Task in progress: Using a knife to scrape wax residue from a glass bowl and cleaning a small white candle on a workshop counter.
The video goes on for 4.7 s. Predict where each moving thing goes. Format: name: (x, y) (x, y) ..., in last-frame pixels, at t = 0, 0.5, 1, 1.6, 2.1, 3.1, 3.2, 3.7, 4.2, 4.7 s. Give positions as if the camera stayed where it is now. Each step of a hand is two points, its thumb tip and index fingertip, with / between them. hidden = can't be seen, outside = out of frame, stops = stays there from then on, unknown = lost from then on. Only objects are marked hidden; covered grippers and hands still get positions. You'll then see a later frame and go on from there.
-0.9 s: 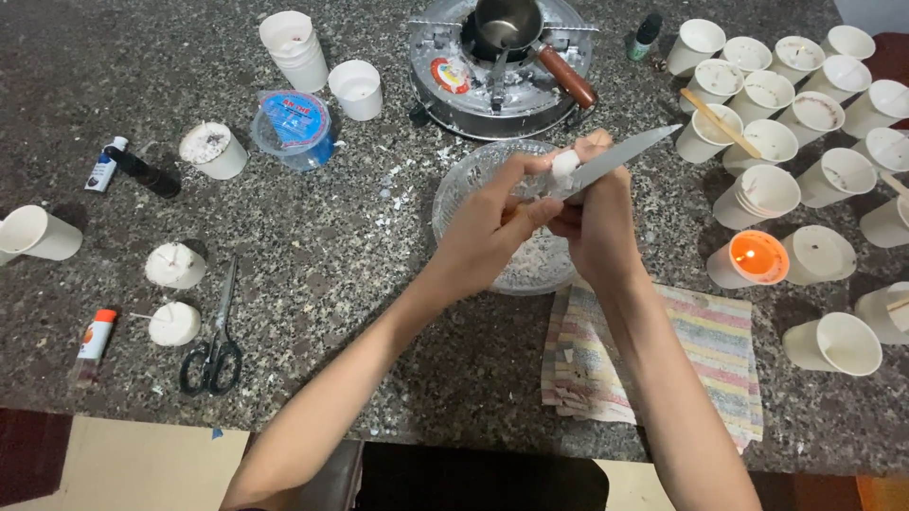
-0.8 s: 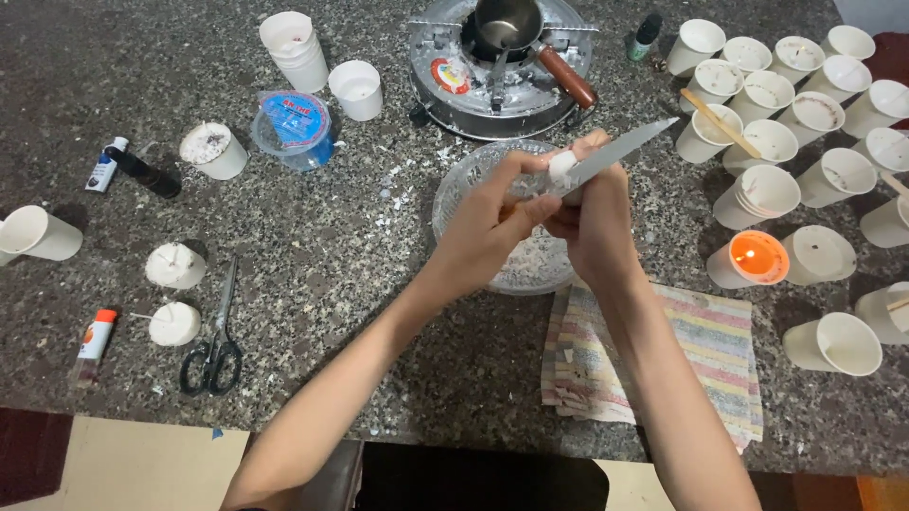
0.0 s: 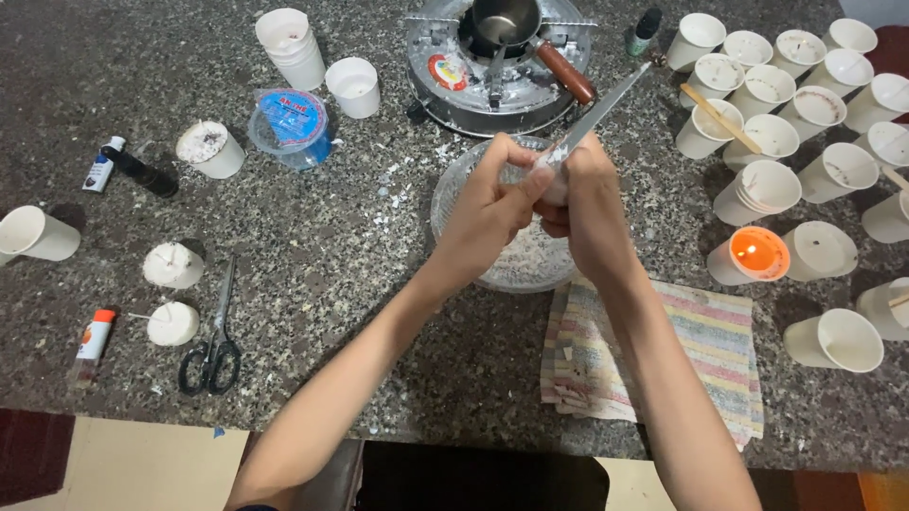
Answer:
knife with yellow handle: (558, 155) (570, 158) (569, 194) (570, 170) (568, 188) (563, 189) (557, 176) (572, 183) (568, 174) (507, 177)
small white candle: (555, 176) (564, 170) (577, 172) (561, 192) (590, 174) (585, 177) (573, 194) (575, 172) (563, 185) (578, 177)
left hand: (546, 168)/(540, 170) (554, 176)/(549, 173) (557, 209)/(562, 172) (559, 184)/(543, 181) (567, 201)/(580, 158) (562, 198)/(578, 163) (552, 193)/(564, 171) (553, 201)/(562, 164) (552, 188)/(548, 182) (506, 153)/(523, 177)
right hand: (558, 155)/(551, 154) (562, 140)/(540, 155) (581, 133)/(555, 166) (542, 180)/(548, 184) (583, 127)/(576, 159) (586, 136)/(576, 164) (572, 145)/(566, 167) (596, 135)/(571, 158) (589, 142)/(569, 163) (593, 125)/(567, 165)

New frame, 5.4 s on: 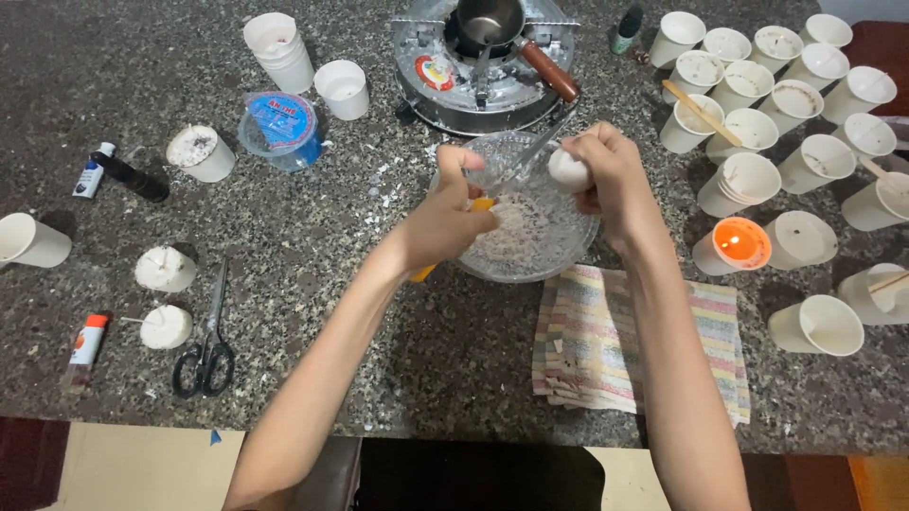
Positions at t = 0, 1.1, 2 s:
knife with yellow handle: (497, 186) (388, 242) (480, 140)
small white candle: (570, 169) (557, 168) (544, 143)
left hand: (493, 217)/(481, 169) (378, 247)/(379, 195) (489, 177)/(507, 139)
right hand: (567, 139)/(575, 155) (557, 139)/(564, 153) (545, 139)/(544, 136)

